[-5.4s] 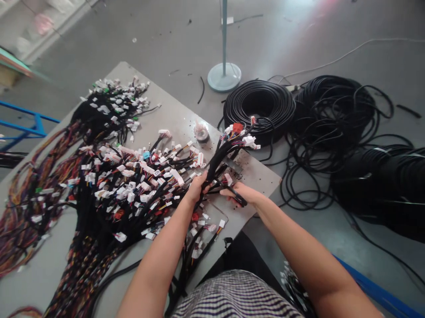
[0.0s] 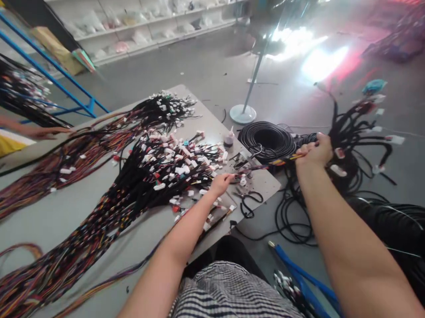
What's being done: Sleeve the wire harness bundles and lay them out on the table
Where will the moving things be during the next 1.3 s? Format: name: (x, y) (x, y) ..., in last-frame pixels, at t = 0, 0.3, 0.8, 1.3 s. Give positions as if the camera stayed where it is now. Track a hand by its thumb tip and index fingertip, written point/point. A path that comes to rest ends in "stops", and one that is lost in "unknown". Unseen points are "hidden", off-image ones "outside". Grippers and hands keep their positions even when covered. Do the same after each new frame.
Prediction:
multicolored wire harness with blue connector: (292, 157) (270, 145) (235, 167) (235, 165)
left hand: (233, 178)/(235, 183) (235, 167)/(235, 171) (236, 168)/(236, 168) (237, 167)/(237, 167)
right hand: (314, 138)/(316, 144) (283, 116)/(280, 119) (231, 194)/(228, 193) (255, 195)/(251, 196)

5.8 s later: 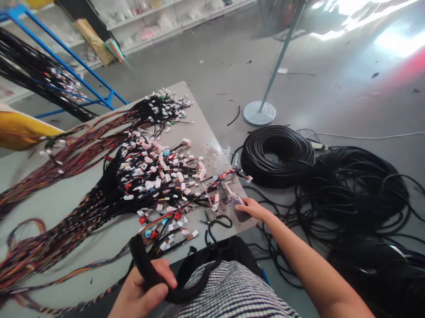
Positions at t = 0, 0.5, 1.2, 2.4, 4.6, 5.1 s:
small squeeze bottle: (240, 208) (238, 208) (241, 204) (214, 156) stops
black corrugated sleeve tube: hidden (162, 288) (171, 275) (237, 186) (123, 261) (118, 252)
right hand: (236, 207)/(238, 209) (235, 206)/(240, 210) (238, 203)/(243, 205) (244, 189)/(243, 188) unknown

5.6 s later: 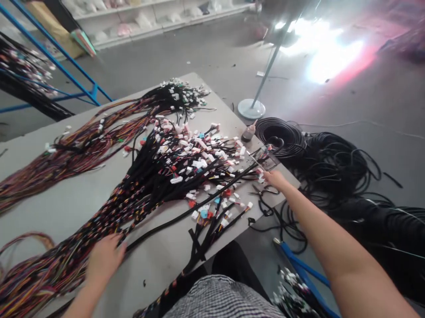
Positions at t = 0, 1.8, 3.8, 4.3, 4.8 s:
multicolored wire harness with blue connector: (252, 165) (270, 148) (260, 156) (255, 161) (248, 162)
black corrugated sleeve tube: (186, 215) (178, 203) hidden hidden hidden
left hand: (125, 241)/(130, 238) (260, 157)/(251, 168) unknown
right hand: (264, 172)/(268, 177) (289, 108)/(288, 114) (269, 150)/(277, 146) (261, 200)/(264, 189) (266, 204)/(271, 203)

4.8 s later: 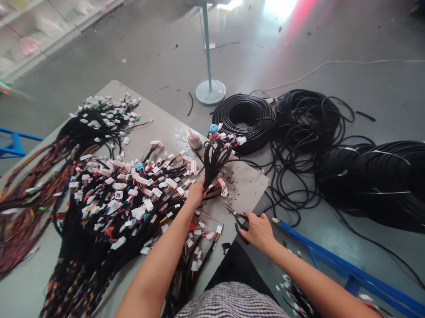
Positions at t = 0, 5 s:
left hand: (206, 174)/(208, 187) outside

